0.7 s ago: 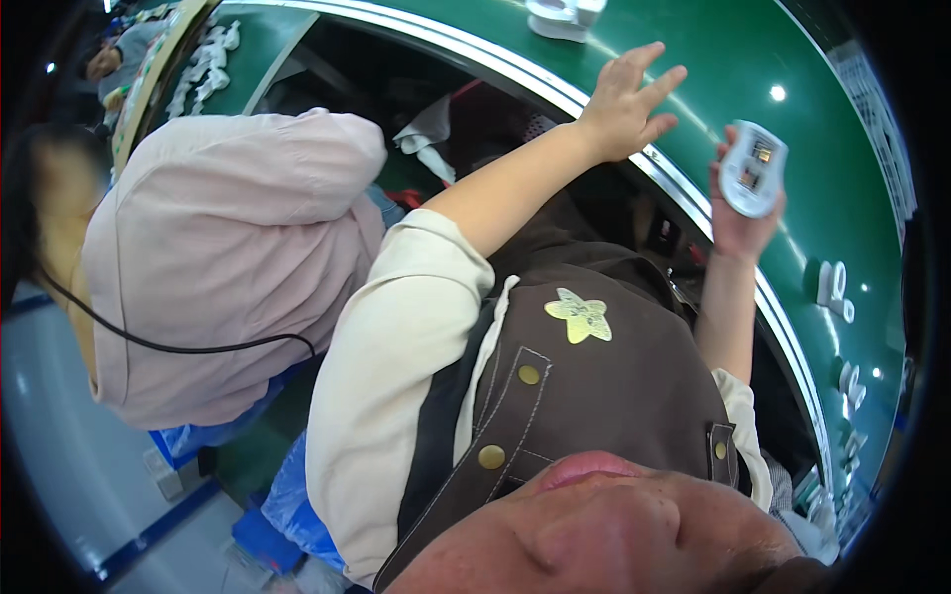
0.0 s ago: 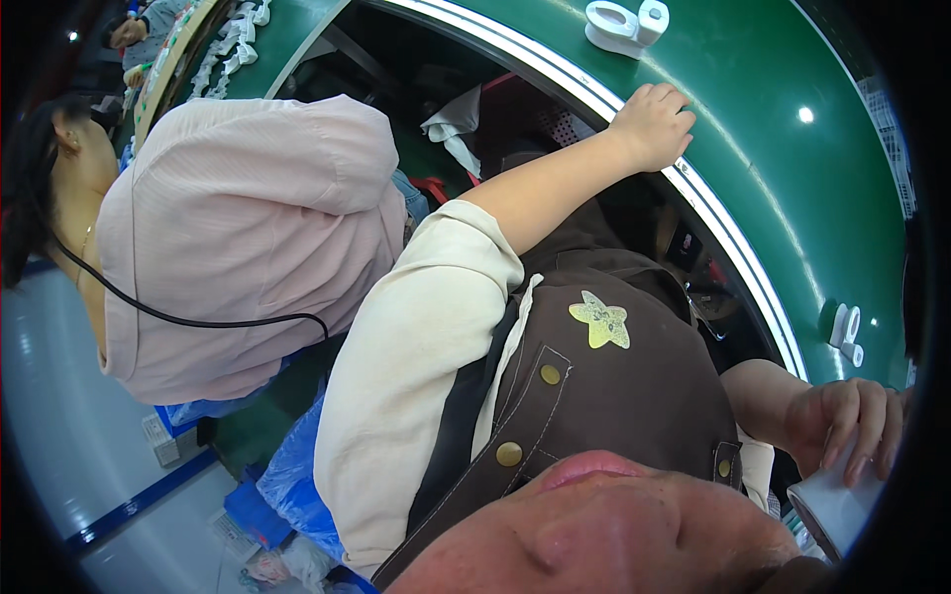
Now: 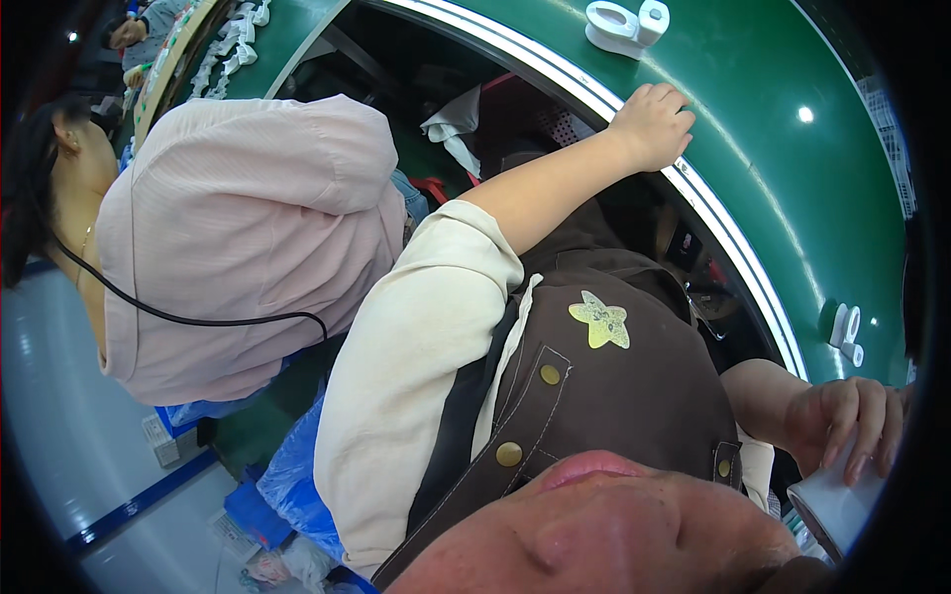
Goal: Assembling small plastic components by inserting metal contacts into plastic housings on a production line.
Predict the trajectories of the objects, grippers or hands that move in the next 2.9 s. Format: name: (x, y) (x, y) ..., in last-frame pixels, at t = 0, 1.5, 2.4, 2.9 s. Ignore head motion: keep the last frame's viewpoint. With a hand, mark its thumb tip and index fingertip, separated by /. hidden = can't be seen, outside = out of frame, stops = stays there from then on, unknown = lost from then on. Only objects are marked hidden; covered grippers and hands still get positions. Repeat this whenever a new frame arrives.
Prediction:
white miniature toy toilet: (840, 502) (803, 162) (826, 231) (830, 247)
small black and gold battery: hidden (783, 205) (783, 205) (793, 229)
left hand: (689, 140)/(686, 124) (684, 132)/(686, 119) (685, 134)/(689, 123) (778, 218)/(789, 210)
right hand: (816, 515)/(861, 481) (791, 171)/(835, 150) (821, 224)/(857, 224) (810, 258)/(818, 243)

